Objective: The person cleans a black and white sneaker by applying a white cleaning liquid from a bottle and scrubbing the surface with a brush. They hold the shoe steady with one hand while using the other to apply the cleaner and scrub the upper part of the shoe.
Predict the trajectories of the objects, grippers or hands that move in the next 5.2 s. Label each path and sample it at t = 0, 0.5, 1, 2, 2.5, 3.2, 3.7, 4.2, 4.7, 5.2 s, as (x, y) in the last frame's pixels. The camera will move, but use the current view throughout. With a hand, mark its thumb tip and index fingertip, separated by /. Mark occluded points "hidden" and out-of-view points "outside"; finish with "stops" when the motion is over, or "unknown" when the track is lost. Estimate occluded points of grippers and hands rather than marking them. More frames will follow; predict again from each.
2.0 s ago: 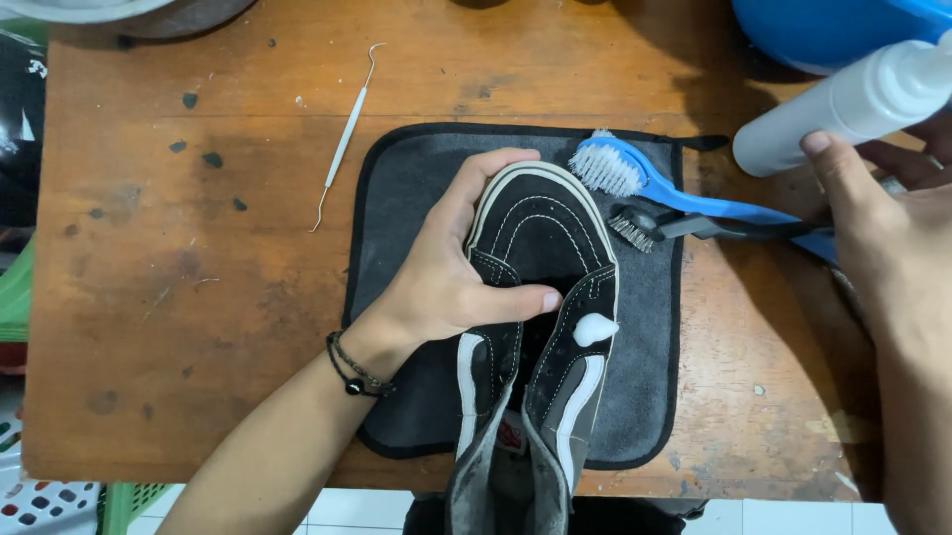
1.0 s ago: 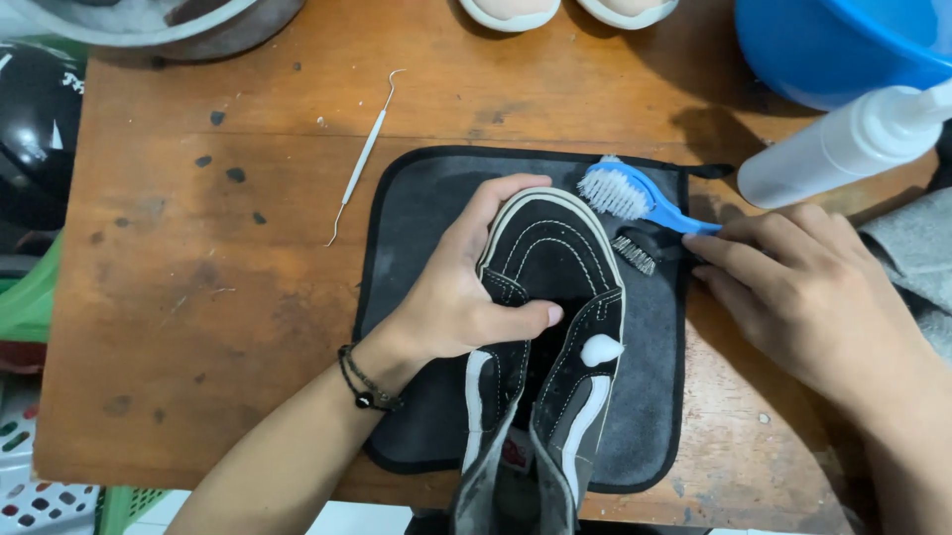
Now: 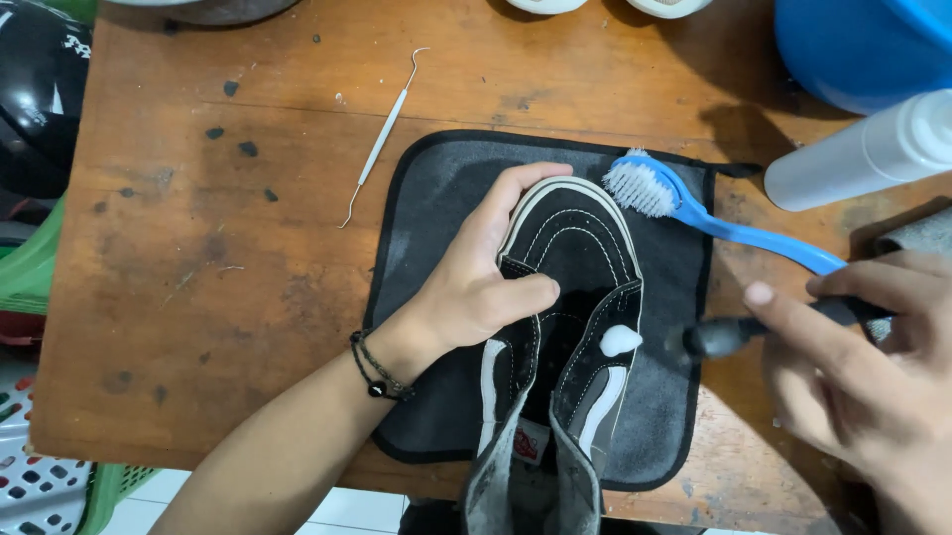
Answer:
black and white high-top sneaker: (562, 349) (563, 353) (580, 368) (612, 378) (612, 400) (643, 381) (585, 378) (589, 385) (614, 388) (587, 377)
black long-handled brush: (826, 314) (783, 331) (847, 277) (841, 265) (848, 245) (858, 260) (853, 249) (830, 271) (942, 271) (860, 295)
left hand: (550, 284)/(569, 174) (553, 289)/(569, 170) (586, 284)/(593, 282) (716, 473)/(596, 307) (652, 495)/(559, 288) (613, 348)/(641, 324) (573, 401)/(611, 323) (584, 438)/(625, 364) (599, 423)/(635, 277) (550, 441)/(631, 338)
right hand: (783, 312)/(761, 283) (775, 371)/(774, 287) (781, 294)/(775, 263) (780, 314)/(762, 288) (785, 305)/(778, 270) (789, 303)/(782, 274) (819, 305)/(801, 278) (785, 340)/(761, 306) (897, 310)/(868, 287) (808, 312)/(757, 297)

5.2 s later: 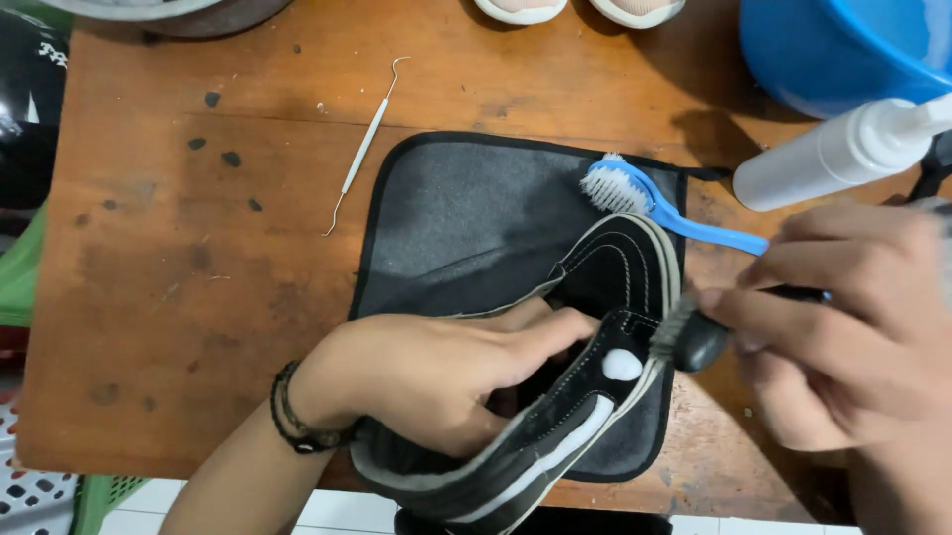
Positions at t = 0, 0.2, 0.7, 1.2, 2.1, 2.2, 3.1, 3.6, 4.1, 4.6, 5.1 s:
black and white high-top sneaker: (558, 383) (568, 383) (589, 372) (603, 377) (584, 427) (588, 425) (585, 435) (582, 442) (598, 425) (591, 423) (586, 428)
black long-handled brush: (811, 297) (833, 274) (840, 308) (843, 300) (804, 341) (814, 314) (772, 333) (774, 382) (825, 310) (805, 311) (790, 325)
left hand: (525, 446)/(602, 344) (547, 452)/(613, 358) (588, 413)/(611, 374) (600, 425)/(630, 371) (569, 500)/(617, 436) (575, 503)/(628, 434) (569, 510)/(632, 437) (584, 516)/(614, 444) (585, 507)/(628, 440) (583, 513)/(614, 427) (578, 511)/(636, 414)
right hand: (756, 317)/(712, 304) (728, 331)/(705, 311) (757, 371)/(698, 340) (760, 365)/(709, 341) (702, 427)/(679, 397) (710, 392)/(690, 369) (685, 413)/(665, 364) (676, 455)/(675, 415) (699, 391)/(713, 358) (679, 388)/(695, 361) (677, 392)/(697, 363)

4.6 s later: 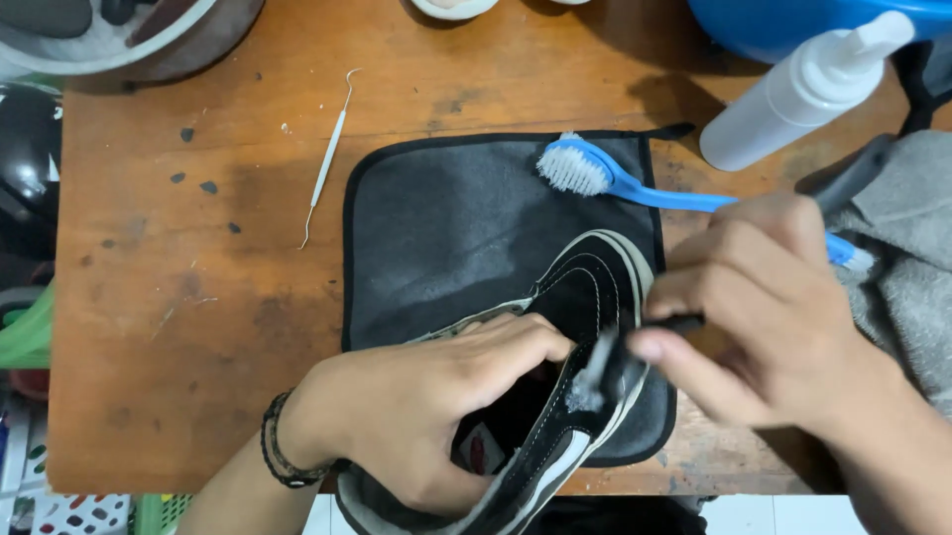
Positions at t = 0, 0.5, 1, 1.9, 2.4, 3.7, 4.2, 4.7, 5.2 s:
black long-handled brush: (751, 267) (739, 285) (719, 301) (812, 284) (750, 264) (775, 290) (680, 266) (657, 295) (729, 265)
left hand: (533, 488)/(570, 403) (530, 487)/(589, 388) (535, 485)/(573, 395) (542, 481)/(595, 380) (538, 472)/(591, 379) (532, 471)/(588, 383) (535, 476)/(583, 383) (529, 475)/(575, 379) (536, 474)/(583, 382)
right hand: (632, 359)/(652, 331) (631, 363)/(656, 334) (614, 360)/(638, 335) (657, 342)/(702, 330) (639, 367)/(639, 355) (681, 395)/(645, 371) (684, 348)/(639, 345) (659, 343)/(594, 334) (695, 337)/(624, 316)

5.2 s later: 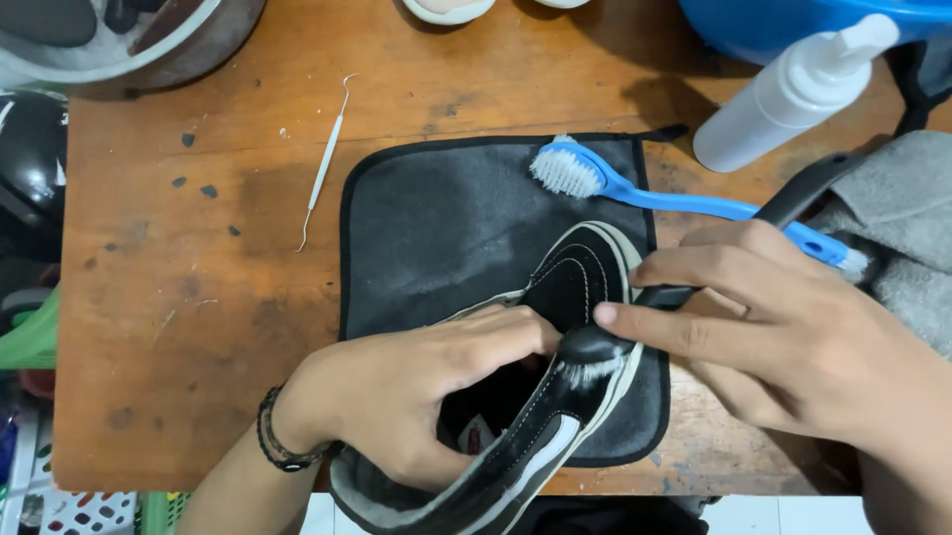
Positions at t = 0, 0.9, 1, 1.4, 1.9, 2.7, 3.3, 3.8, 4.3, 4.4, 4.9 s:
black and white high-top sneaker: (521, 389) (517, 394) (517, 391) (518, 391) (520, 391) (523, 395) (522, 398) (523, 401) (525, 394) (519, 398) (490, 399)
black long-handled brush: (714, 260) (729, 294) (751, 271) (764, 304) (784, 273) (810, 264) (741, 282) (713, 271) (730, 262) (762, 262) (726, 273)
left hand: (523, 469)/(571, 378) (520, 471)/(565, 385) (520, 469)/(570, 382) (520, 468)/(569, 382) (523, 470)/(570, 385) (523, 470)/(572, 383) (520, 470)/(573, 384) (527, 470)/(576, 377) (523, 461)/(574, 369) (517, 468)/(568, 378) (483, 473)/(538, 378)
right hand: (682, 333)/(611, 312) (668, 398)/(626, 383) (668, 367)/(637, 355) (675, 399)/(652, 384) (689, 389)/(659, 372) (702, 375)/(662, 373) (659, 392)/(633, 377) (651, 392)/(619, 373) (647, 358)/(621, 353) (662, 350)/(624, 345) (618, 351)/(610, 332)

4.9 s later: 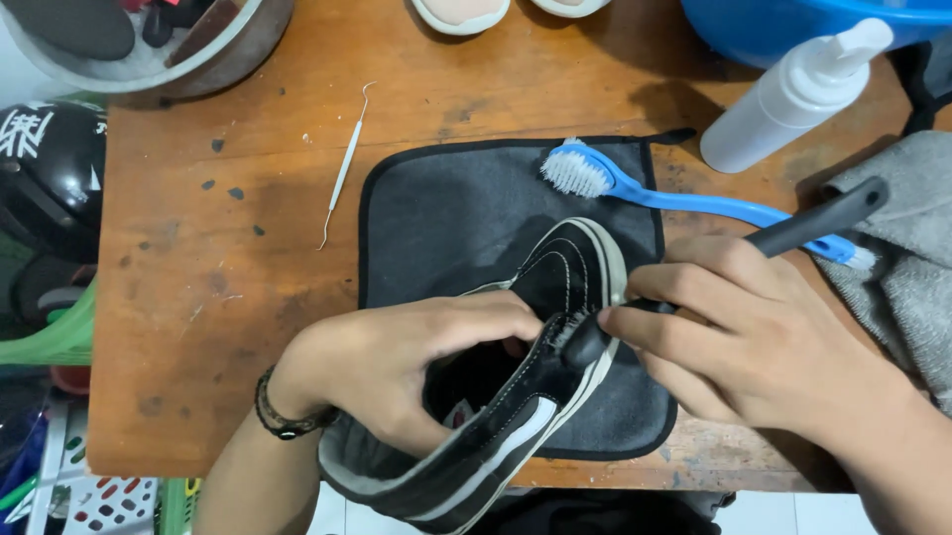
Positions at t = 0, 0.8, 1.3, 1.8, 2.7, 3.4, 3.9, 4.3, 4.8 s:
black long-handled brush: (729, 265) (682, 246) (701, 229) (734, 232) (747, 267) (727, 276) (722, 249) (751, 249) (749, 240)
left hand: (497, 453)/(549, 365) (505, 454)/(567, 363) (507, 458)/(572, 364) (511, 461)/(575, 365) (506, 457)/(574, 369) (502, 456)/(568, 370) (501, 457)/(566, 365) (504, 457)/(569, 367) (507, 462)/(574, 363)
right hand: (625, 339)/(618, 322) (626, 320)/(604, 329) (633, 299)/(608, 303) (650, 303)/(616, 301) (643, 320)/(616, 314) (646, 382)/(605, 353) (673, 307)/(629, 300) (655, 332)/(630, 318) (670, 323)/(628, 311)

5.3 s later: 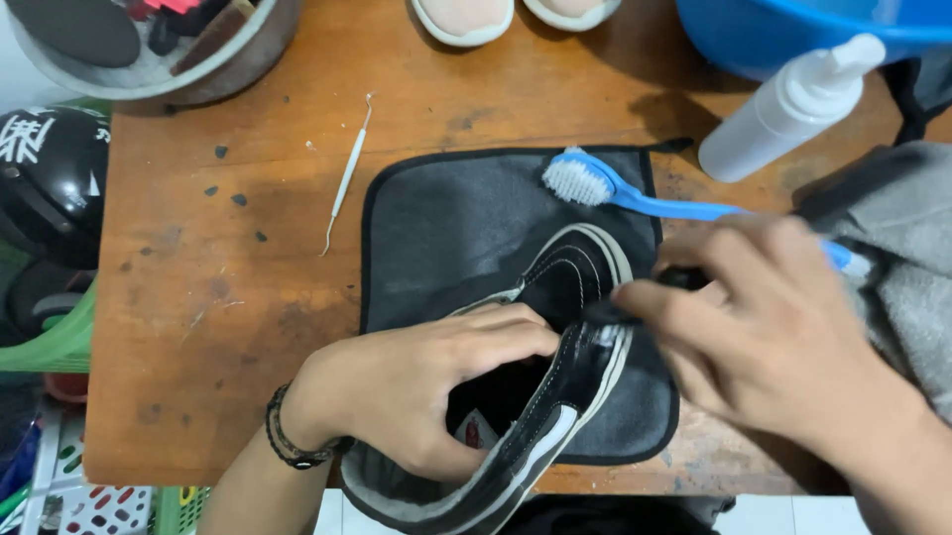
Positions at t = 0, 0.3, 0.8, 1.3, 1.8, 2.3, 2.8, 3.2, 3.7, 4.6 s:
black long-handled brush: (729, 253) (776, 244) (700, 241) (688, 262) (692, 249) (720, 243) (724, 251) (706, 278) (709, 268) (744, 219)
left hand: (516, 464)/(581, 369) (510, 465)/(576, 373) (510, 462)/(539, 390) (510, 469)/(562, 377) (512, 470)/(565, 374) (513, 468)/(560, 378) (517, 467)/(560, 375) (516, 467)/(560, 375) (516, 459)/(552, 379) (492, 445)/(547, 367)
right hand: (656, 308)/(631, 298) (662, 319)/(637, 300) (591, 322)/(612, 280) (588, 328)/(614, 315) (600, 325)/(620, 301) (606, 311)/(632, 295) (612, 313)/(641, 305) (603, 349)/(630, 330) (598, 344)/(617, 355) (724, 243)/(717, 190)

